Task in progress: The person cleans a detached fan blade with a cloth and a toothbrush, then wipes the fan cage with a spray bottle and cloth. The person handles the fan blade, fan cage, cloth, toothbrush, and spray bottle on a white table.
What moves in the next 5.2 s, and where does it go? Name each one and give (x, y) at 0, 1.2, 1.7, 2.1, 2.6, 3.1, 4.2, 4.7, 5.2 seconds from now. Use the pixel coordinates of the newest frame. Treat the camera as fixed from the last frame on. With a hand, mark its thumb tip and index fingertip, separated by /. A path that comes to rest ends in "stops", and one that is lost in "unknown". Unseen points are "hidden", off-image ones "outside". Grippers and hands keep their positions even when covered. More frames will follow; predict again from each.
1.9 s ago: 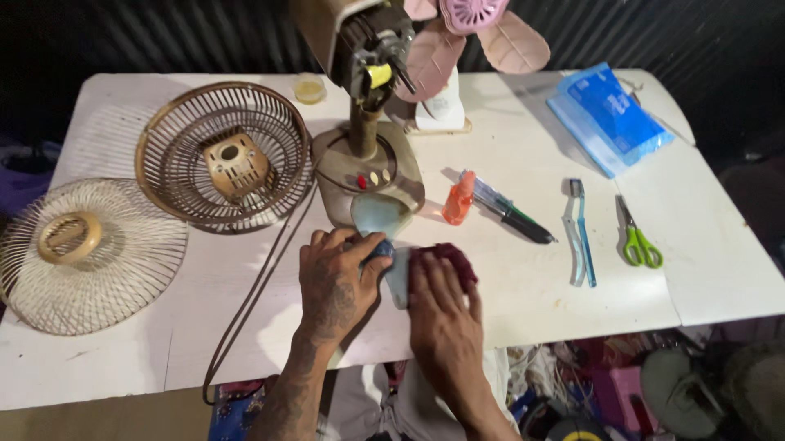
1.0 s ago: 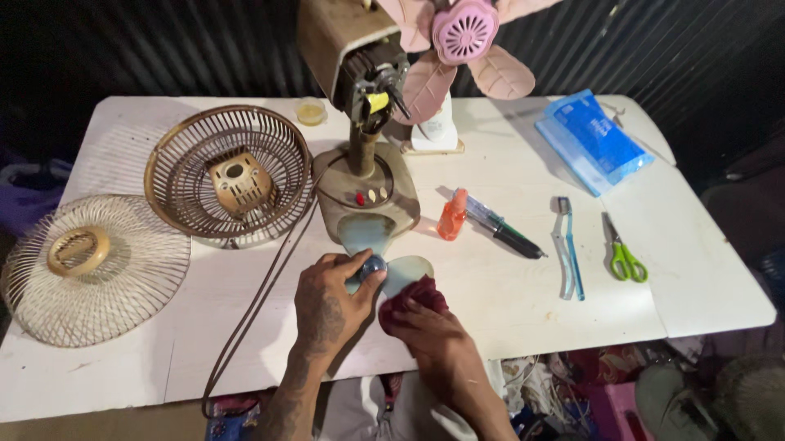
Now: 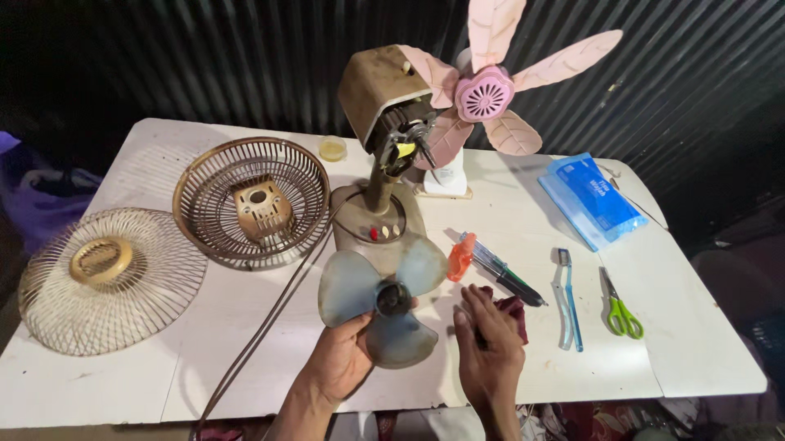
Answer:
translucent blue fan blade: (390, 299) (382, 303) (385, 302) (383, 299) (384, 303) (384, 304) (391, 317) (379, 310) (381, 316)
maroon cloth: (500, 315) (425, 331) (406, 327) (404, 319) (397, 374) (399, 325) (421, 366) (443, 369) (405, 315)
left hand: (371, 306)/(392, 283) (389, 327)/(380, 282) (387, 321)/(388, 291) (387, 317)/(388, 286) (381, 317)/(380, 283) (380, 319)/(379, 287) (383, 325)/(379, 292) (366, 311)/(376, 291) (372, 321)/(380, 298)
right hand: (461, 318)/(469, 291) (425, 318)/(430, 304) (406, 347)/(397, 307) (409, 344)/(399, 302) (398, 348)/(380, 324) (400, 355)/(392, 309) (418, 323)/(398, 326) (446, 320)/(433, 338) (407, 324)/(398, 290)

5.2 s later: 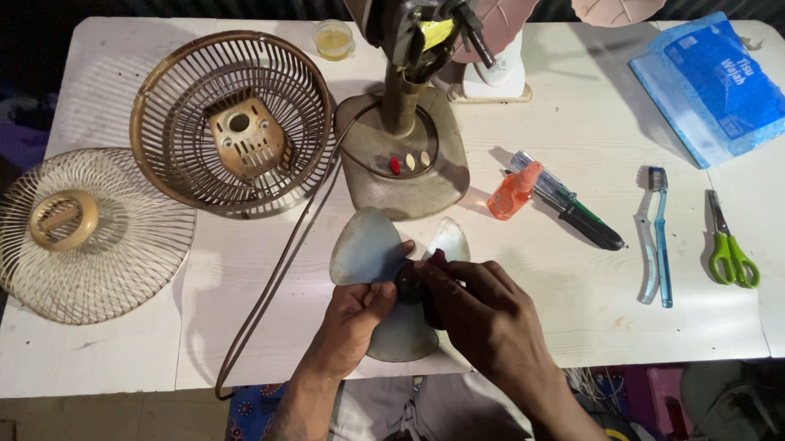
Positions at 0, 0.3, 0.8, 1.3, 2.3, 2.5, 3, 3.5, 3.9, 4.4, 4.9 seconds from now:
translucent blue fan blade: (405, 279) (406, 280) (407, 271) (403, 276) (408, 268) (409, 267) (409, 266) (410, 272) (394, 261) (388, 261) (400, 267)
maroon cloth: (434, 292) (433, 300) (440, 361) (415, 343) (475, 293) (449, 288) (437, 272) (488, 297) (485, 306) (483, 287) (502, 279)
blue toothbrush: (661, 236) (661, 236) (661, 236) (661, 236) (661, 236) (661, 236) (661, 236) (661, 236) (661, 236) (661, 236) (648, 214)
left hand: (392, 289)/(404, 253) (394, 290)/(400, 249) (401, 293)/(401, 244) (400, 303)/(405, 258) (411, 292)/(400, 244) (410, 291)/(402, 245) (408, 290)/(403, 248) (404, 290)/(400, 250) (385, 280)/(390, 238) (384, 287)/(375, 236) (396, 292)/(385, 244)
right hand: (438, 299)/(424, 259) (436, 333)/(424, 276) (480, 326)/(423, 289) (461, 350)/(417, 283) (466, 293)/(487, 256) (445, 293)/(447, 259) (439, 315)/(431, 260) (489, 292)/(494, 280) (494, 275)/(490, 278) (490, 287)/(505, 250) (651, 246)/(659, 234)

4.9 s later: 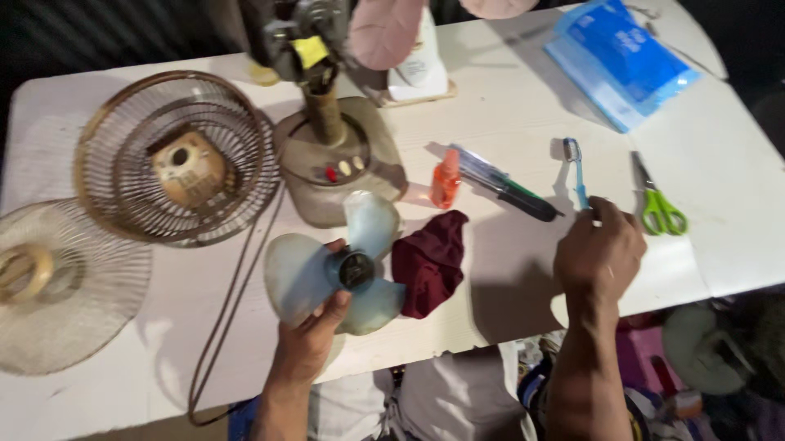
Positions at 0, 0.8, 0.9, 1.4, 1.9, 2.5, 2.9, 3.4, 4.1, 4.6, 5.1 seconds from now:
translucent blue fan blade: (350, 269) (333, 264) (330, 264) (323, 263) (332, 266) (331, 261) (333, 264) (329, 263) (337, 265) stops
blue toothbrush: (580, 186) (394, 290) (390, 288) (438, 231) (490, 224) (493, 233) stops
green screwdriver with clear handle: (495, 175) (495, 175) (495, 175) (495, 175) (495, 175) (495, 169) (558, 140) (452, 317) (397, 306) (405, 288) (412, 280)
left hand: (346, 293)/(335, 250) (338, 288)/(324, 245) (334, 289)/(319, 245) (324, 289)/(308, 244) (332, 291)/(320, 248) (333, 288)/(320, 243) (337, 289)/(321, 245) (333, 285)/(314, 243) (337, 285)/(322, 244) (333, 283)/(326, 242) (334, 285)/(322, 248)
right hand: (588, 216)/(595, 203) (435, 321)/(432, 292) (436, 320)/(433, 288) (473, 266)/(464, 235) (518, 224)/(517, 204) (496, 181)/(512, 181) (546, 148)/(572, 144) (439, 321)/(444, 301) (369, 305)/(379, 281) (383, 296)/(385, 269) (393, 293)/(395, 264)

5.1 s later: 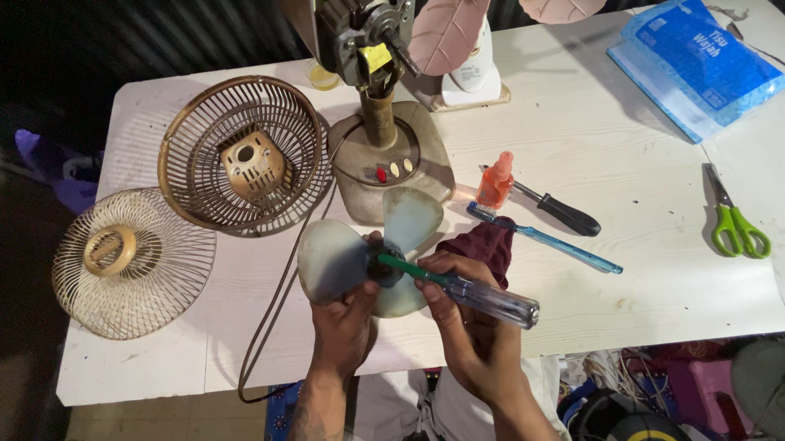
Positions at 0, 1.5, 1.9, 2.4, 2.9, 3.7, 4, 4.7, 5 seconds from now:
translucent blue fan blade: (380, 262) (378, 256) (379, 261) (380, 262) (380, 262) (377, 257) (369, 251) (369, 256) (365, 258)
maroon cloth: (478, 249) (478, 249) (478, 249) (478, 249) (478, 249) (478, 249) (478, 249) (478, 249) (440, 272)
green screwdriver with clear handle: (451, 285) (473, 306) (445, 303) (447, 298) (443, 304) (507, 284) (535, 255) (544, 280) (469, 262)
left hand: (374, 284)/(364, 248) (369, 278)/(362, 253) (374, 280)/(364, 252) (376, 281)/(361, 254) (375, 281)/(361, 253) (371, 278)/(356, 253) (364, 275)/(358, 264) (363, 277)/(354, 257) (358, 281)/(349, 261)
right hand: (432, 296)/(436, 267) (447, 303)/(450, 281) (423, 303)/(428, 283) (422, 296)/(429, 278) (418, 300)/(428, 284) (482, 282)/(491, 263) (532, 252)/(539, 234) (531, 265)/(540, 259) (452, 278)/(476, 278)

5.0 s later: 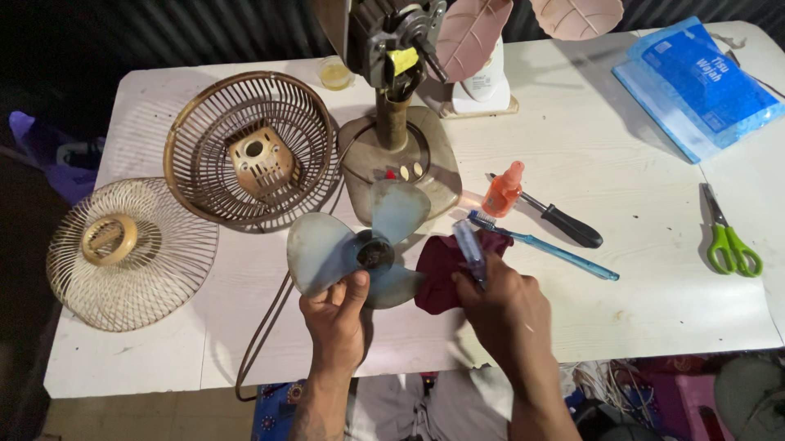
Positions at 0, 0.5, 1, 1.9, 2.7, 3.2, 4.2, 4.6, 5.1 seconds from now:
maroon cloth: (451, 269) (417, 279) (394, 275) (402, 295) (402, 295) (402, 295) (402, 303) (401, 304) (412, 320)
green screwdriver with clear handle: (475, 260) (457, 295) (437, 293) (487, 297) (480, 286) (468, 254) (488, 295) (519, 308) (462, 274)
left hand: (364, 277)/(355, 257) (364, 274)/(356, 257) (365, 275)/(360, 280) (360, 272)/(356, 253) (363, 274)/(358, 256) (360, 271)/(355, 252) stops
right hand: (458, 275)/(481, 276) (454, 297)/(443, 273) (427, 303)/(417, 265) (484, 281)/(465, 283) (507, 277)/(471, 273) (429, 255)/(424, 255) (482, 269)/(468, 268) (516, 276)/(500, 271) (421, 274)/(435, 255)

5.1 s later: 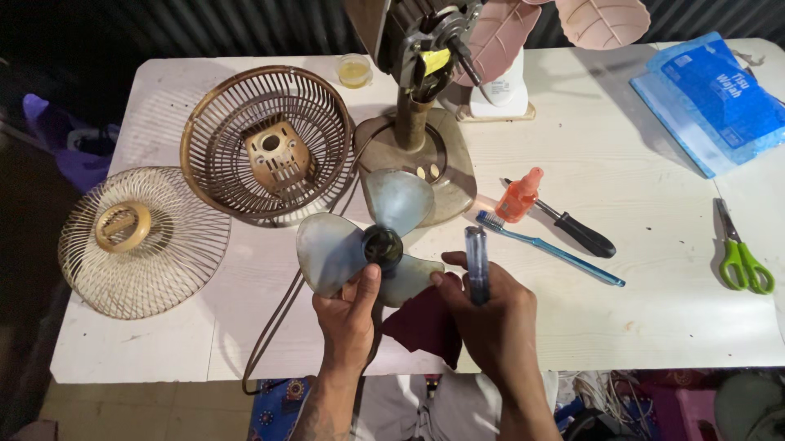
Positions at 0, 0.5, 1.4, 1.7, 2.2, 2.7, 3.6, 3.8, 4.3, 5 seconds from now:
maroon cloth: (426, 322) (429, 319) (425, 322) (424, 293) (421, 293) (416, 294) (410, 293) (408, 291) (410, 288) (413, 282)
green screwdriver with clear handle: (478, 279) (490, 282) (479, 294) (457, 256) (509, 269) (479, 292) (443, 303) (438, 306) (440, 305) (439, 313)
left hand: (374, 272)/(366, 248) (377, 271)/(374, 256) (379, 264)/(377, 257) (386, 278)/(380, 253) (399, 272)/(386, 250) (390, 273)/(374, 247) (384, 272)/(381, 261) (385, 269)/(382, 262) (386, 268)/(382, 259) (381, 267)/(374, 254)
right hand: (438, 277)/(451, 259) (455, 280)/(468, 280) (459, 295)/(456, 290) (427, 247)/(443, 245) (515, 265)/(491, 238) (459, 288)/(471, 276) (419, 295)/(428, 287) (415, 300)/(426, 292) (421, 301)/(431, 292) (466, 305)/(452, 303)

